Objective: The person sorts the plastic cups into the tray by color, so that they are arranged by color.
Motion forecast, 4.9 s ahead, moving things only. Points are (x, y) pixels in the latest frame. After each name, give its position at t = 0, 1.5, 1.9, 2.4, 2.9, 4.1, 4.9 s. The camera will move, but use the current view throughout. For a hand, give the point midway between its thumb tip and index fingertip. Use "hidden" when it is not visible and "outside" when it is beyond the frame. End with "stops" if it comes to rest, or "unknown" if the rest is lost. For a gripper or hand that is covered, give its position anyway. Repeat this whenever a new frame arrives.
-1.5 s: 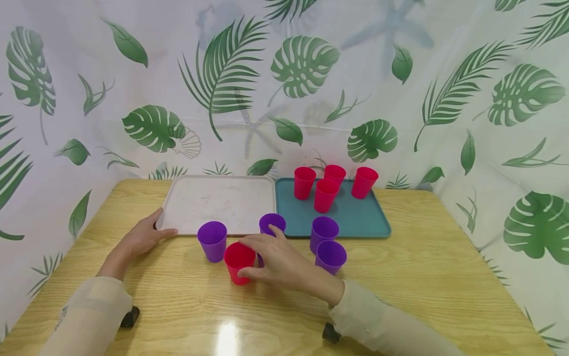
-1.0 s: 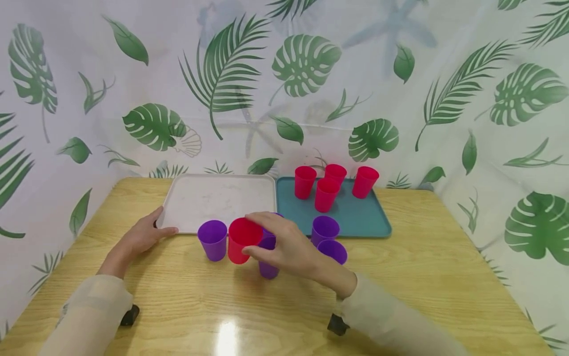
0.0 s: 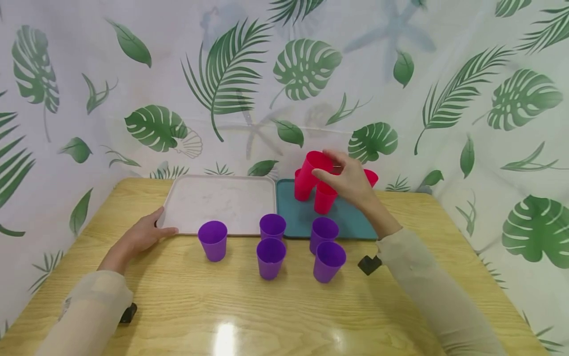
red plastic cup: (310, 173) (298, 202) stops
right hand: (324, 163) (306, 191) (307, 189) (345, 169) (380, 185) (378, 219) (378, 218)

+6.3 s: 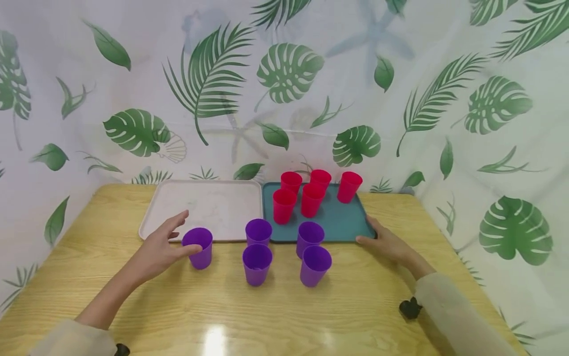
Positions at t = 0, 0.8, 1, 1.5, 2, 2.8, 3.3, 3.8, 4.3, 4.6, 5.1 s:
purple plastic cup: (198, 247) (200, 250) (201, 251) (197, 218) (190, 177) (167, 166) (166, 181) (167, 188) stops
left hand: (211, 224) (219, 234) (220, 234) (214, 206) (206, 166) (184, 155) (181, 171) (182, 178) (169, 159) (169, 155) (200, 180)

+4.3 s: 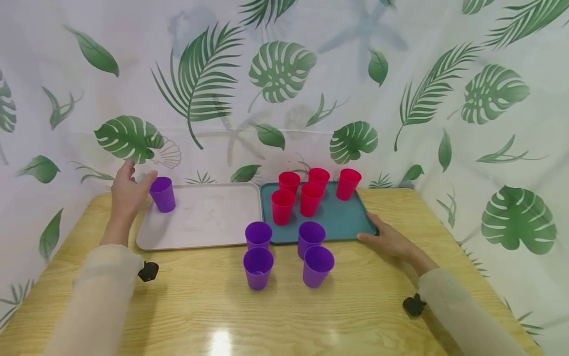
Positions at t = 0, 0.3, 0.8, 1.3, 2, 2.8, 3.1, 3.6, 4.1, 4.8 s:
purple plastic cup: (259, 236) (259, 236) (259, 236) (259, 236) (259, 236) (258, 236) (258, 236) (258, 234) (237, 214) (198, 184)
left hand: (164, 164) (163, 161) (196, 184) (226, 206) (258, 220) (268, 226) (270, 226) (270, 223) (252, 201) (213, 173)

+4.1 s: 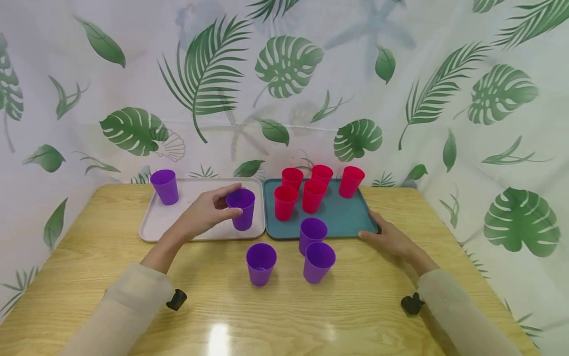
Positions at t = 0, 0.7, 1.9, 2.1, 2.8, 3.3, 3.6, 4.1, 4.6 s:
purple plastic cup: (241, 209) (203, 179) (198, 184) stops
left hand: (255, 196) (217, 167) (211, 173) (210, 172) (210, 155) (238, 180) (253, 199) (266, 223) (270, 240)

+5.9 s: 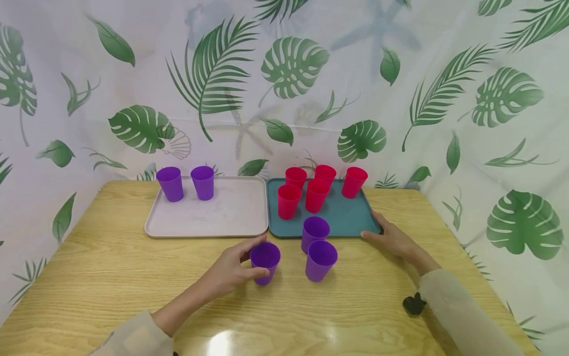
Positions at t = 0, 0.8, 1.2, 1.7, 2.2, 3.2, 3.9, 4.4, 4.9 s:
purple plastic cup: (265, 263) (237, 237) (214, 224) (189, 208) (188, 206) (185, 200) stops
left hand: (278, 246) (251, 223) (229, 209) (206, 194) unknown

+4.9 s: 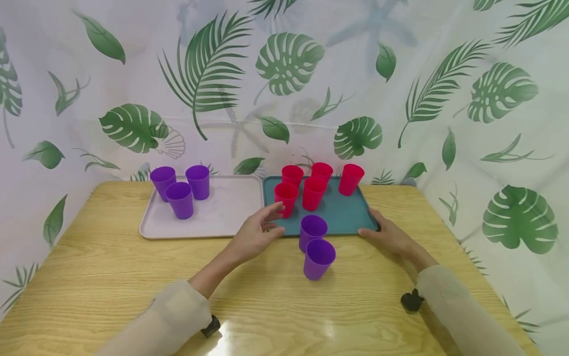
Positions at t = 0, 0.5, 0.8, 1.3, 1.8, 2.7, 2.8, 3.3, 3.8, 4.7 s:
purple plastic cup: (312, 230) (312, 230) (312, 230) (313, 230) (314, 231) (295, 222) (285, 216) (237, 180) (232, 173) (232, 182)
left hand: (292, 212) (309, 214) (315, 217) (319, 220) (321, 220) (303, 208) (294, 202) (249, 169) (244, 164) (242, 169)

